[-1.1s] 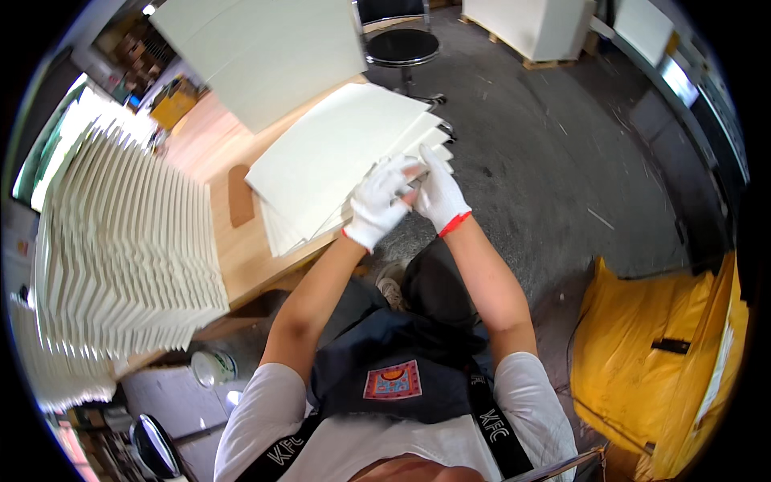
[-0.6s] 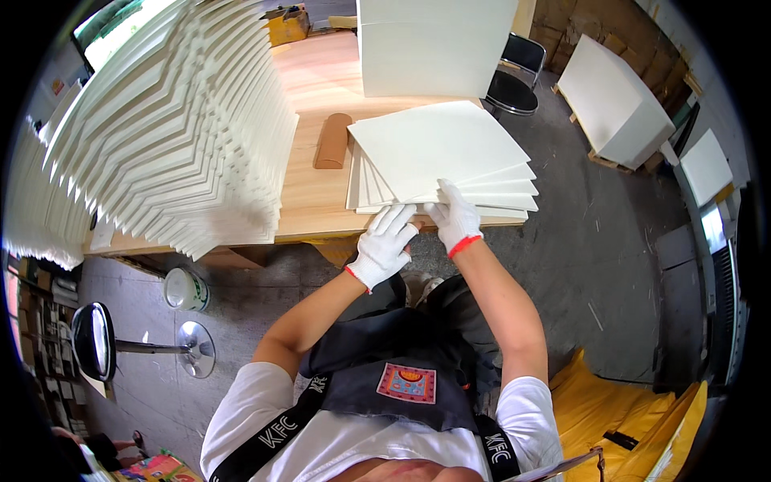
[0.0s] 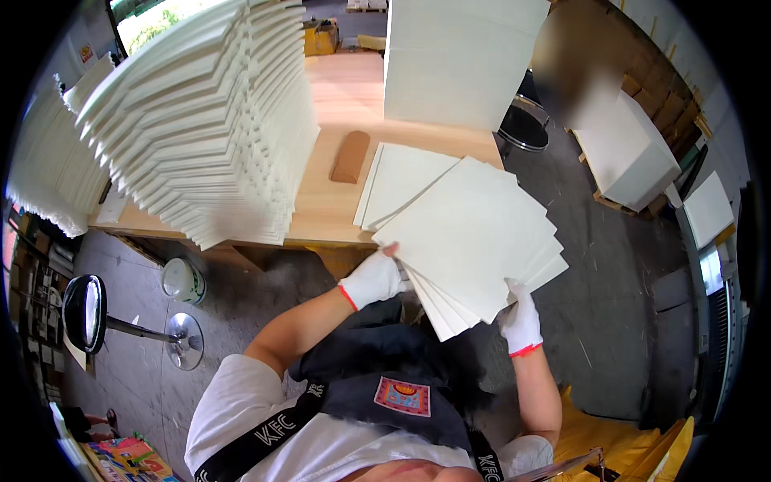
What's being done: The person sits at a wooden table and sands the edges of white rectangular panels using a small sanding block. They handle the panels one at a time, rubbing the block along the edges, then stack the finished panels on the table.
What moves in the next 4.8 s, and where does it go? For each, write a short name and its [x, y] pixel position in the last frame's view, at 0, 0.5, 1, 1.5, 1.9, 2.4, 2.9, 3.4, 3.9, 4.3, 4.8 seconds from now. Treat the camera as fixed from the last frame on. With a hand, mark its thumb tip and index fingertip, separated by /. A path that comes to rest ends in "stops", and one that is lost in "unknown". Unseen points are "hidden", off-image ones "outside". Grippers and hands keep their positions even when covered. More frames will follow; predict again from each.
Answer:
fanned bunch of white sheets: [467, 241] [482, 213] outside [183, 18] [202, 11] [163, 39] [163, 39] [163, 39] [163, 39] [163, 39] hidden
squared stack of white sheets: [416, 193] [416, 193] [416, 193] [416, 193] [416, 193] [452, 201] [456, 181] [466, 167] [463, 169] [460, 169] [457, 202]
left hand: [400, 248]/[419, 247] [424, 241]/[410, 226] [121, 36]/[131, 28] [139, 27]/[147, 31] [156, 53]/[148, 43] [373, 200]/[367, 185] [385, 172]/[367, 164] [396, 165]/[391, 151] [396, 179]/[385, 163] [390, 189]/[373, 171] [386, 211]/[379, 169]
right hand: [512, 282]/[506, 275] [492, 278]/[499, 254] outside outside [494, 92]/[476, 101] [518, 218]/[523, 215] [520, 182]/[524, 182] [526, 195]/[538, 178] [516, 207]/[529, 190] [513, 217]/[522, 211] [512, 220]/[516, 230]

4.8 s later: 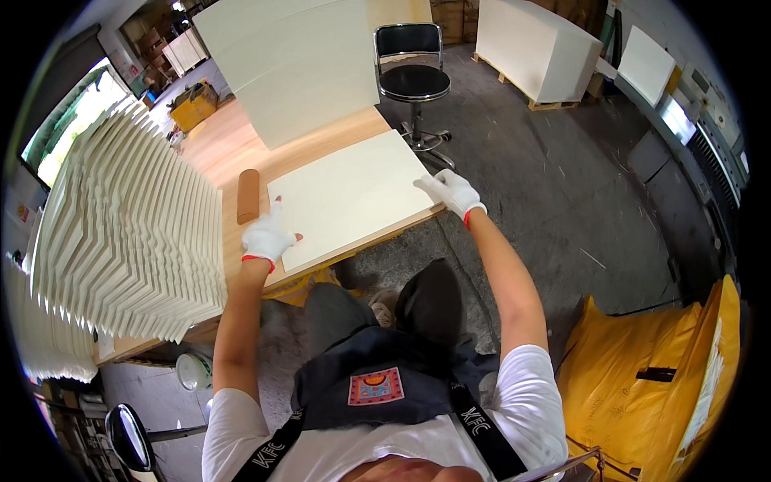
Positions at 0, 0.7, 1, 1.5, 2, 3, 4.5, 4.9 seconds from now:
left hand: [299, 238]/[276, 204] [400, 216]/[403, 200] [400, 196]/[403, 190] [404, 201]/[410, 188] [407, 201]/[412, 186] [406, 201]/[411, 190] [407, 208]/[419, 187] [405, 201]/[411, 185]
right hand: [422, 181]/[437, 186] [430, 197]/[442, 199] [421, 192]/[436, 189] [430, 176]/[432, 188] [431, 177]/[432, 187] [427, 185]/[429, 184] [448, 175]/[452, 186] [427, 193]/[438, 203]

